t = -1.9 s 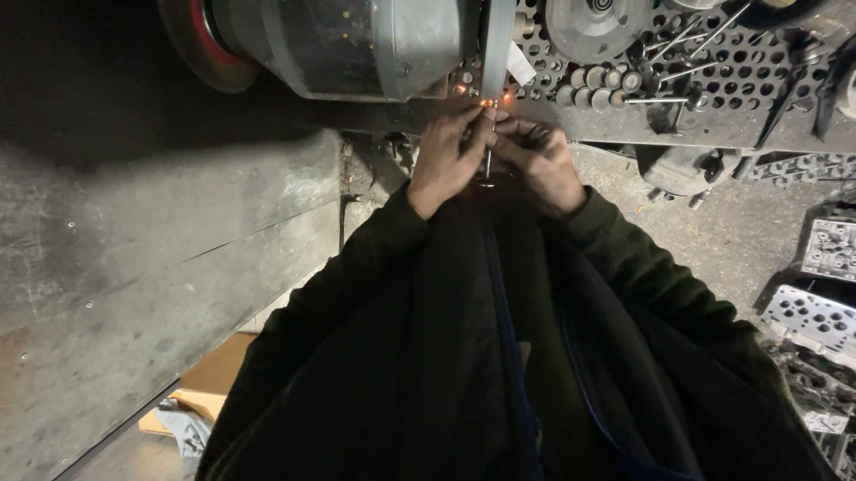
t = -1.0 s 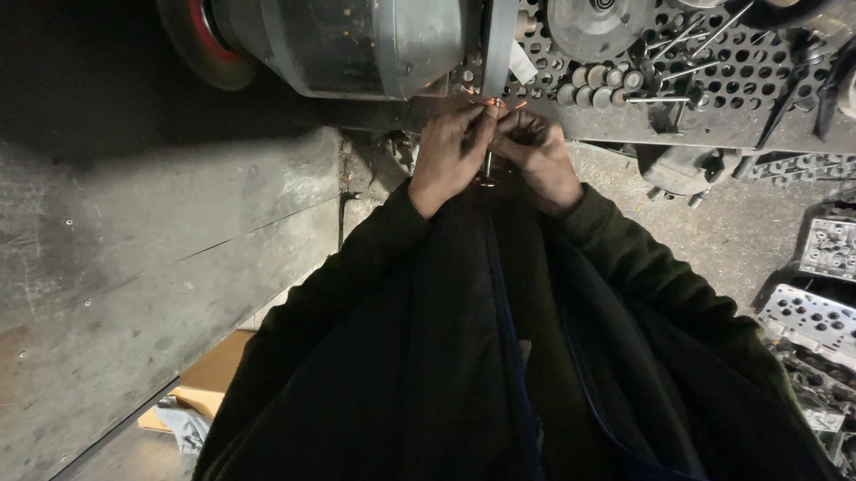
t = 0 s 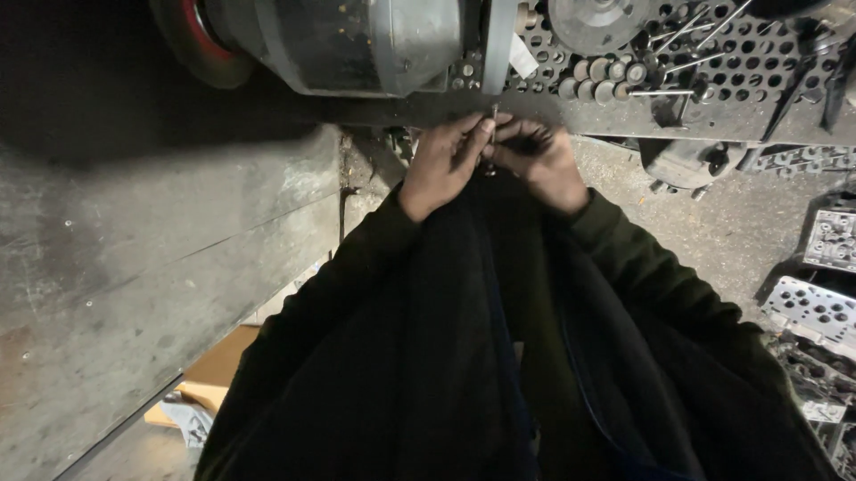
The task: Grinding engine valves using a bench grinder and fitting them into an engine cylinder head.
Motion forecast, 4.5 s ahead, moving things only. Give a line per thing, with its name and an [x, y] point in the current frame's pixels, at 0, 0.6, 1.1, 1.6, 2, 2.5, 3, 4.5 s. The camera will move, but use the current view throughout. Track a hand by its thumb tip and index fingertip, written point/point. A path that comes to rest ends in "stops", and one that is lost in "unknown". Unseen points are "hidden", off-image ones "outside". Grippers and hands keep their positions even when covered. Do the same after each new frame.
left hand: [492, 124]/[505, 114] [496, 117]/[506, 105] [494, 112]/[501, 107] [494, 113]/[507, 98] [494, 114]/[506, 102] [498, 110]/[509, 97] [498, 119]/[506, 106] [613, 161]/[610, 155]
right hand: [491, 155]/[492, 140] [492, 137]/[504, 128] [491, 133]/[490, 126] [493, 140]/[486, 127] [490, 137]/[498, 127] [492, 130]/[494, 124] [498, 134]/[487, 123] [704, 118]/[690, 104]

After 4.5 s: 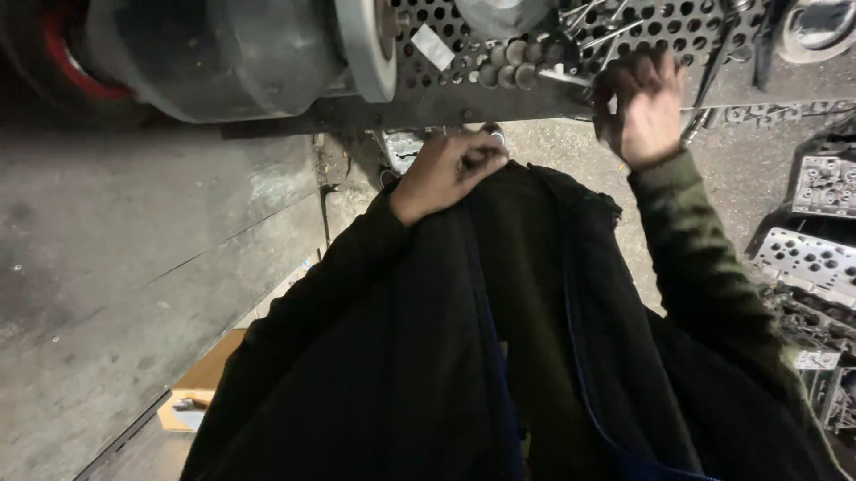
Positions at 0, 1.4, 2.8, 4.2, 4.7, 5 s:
steel engine valve: [572, 80] [374, 157] [368, 158] [368, 157] [373, 157] [378, 156]
left hand: [504, 160]/[504, 152] [384, 132]/[397, 120] [380, 130]/[388, 116] stops
right hand: [621, 94]/[606, 80] [393, 157]/[379, 154] [387, 161]/[382, 154] [412, 163]/[393, 142] [404, 150]/[392, 144] [403, 148]/[392, 143]

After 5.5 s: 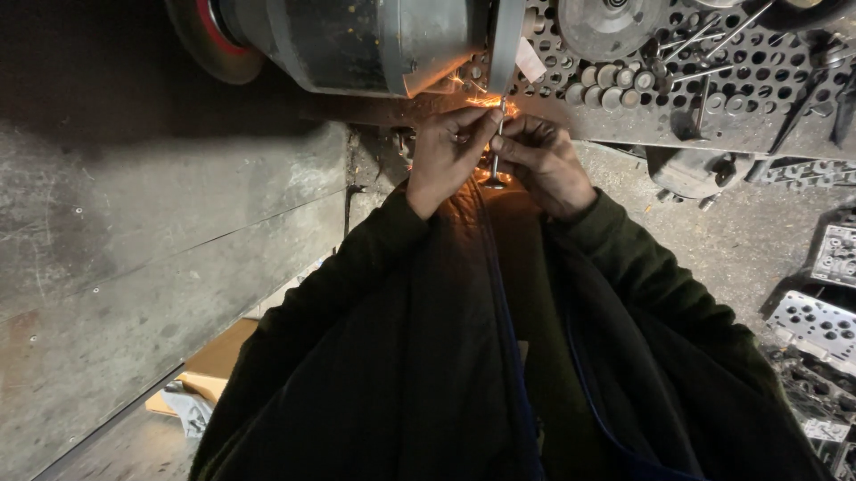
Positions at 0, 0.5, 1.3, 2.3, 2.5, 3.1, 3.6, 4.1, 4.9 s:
right hand: [499, 141]/[495, 137] [498, 144]/[500, 138] [507, 148]/[485, 140] [499, 147]/[483, 141] [510, 157]/[492, 139] [506, 147]/[495, 140] [531, 164]/[505, 137] [490, 145]/[485, 134] [504, 154]/[498, 142]

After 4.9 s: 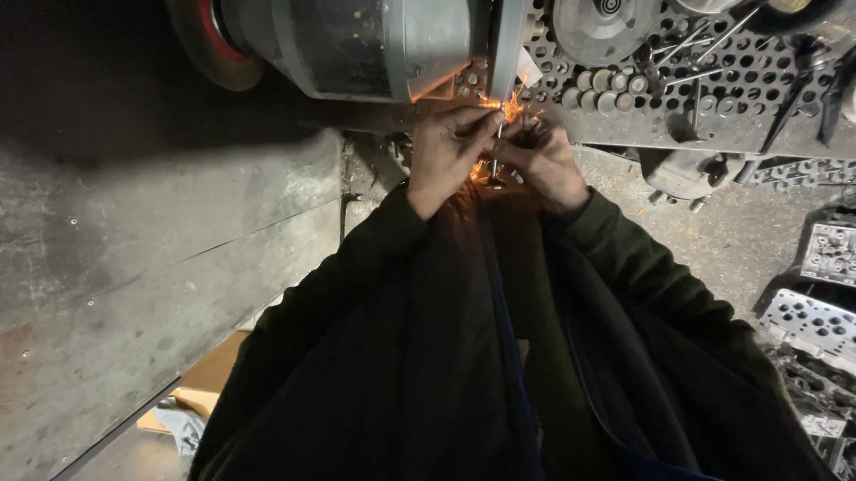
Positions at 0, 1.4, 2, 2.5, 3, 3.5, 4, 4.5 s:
left hand: [498, 118]/[499, 112] [488, 120]/[488, 112] [488, 118]/[487, 116] [492, 127]/[484, 115] [492, 130]/[493, 118] [501, 122]/[499, 109] [498, 122]/[505, 112] [487, 139]/[487, 125]
right hand: [509, 155]/[503, 144] [503, 154]/[484, 143] [503, 151]/[493, 138] [489, 155]/[480, 138] [501, 154]/[492, 139] [493, 138]/[504, 130] [500, 135]/[504, 118] [491, 156]/[484, 144]

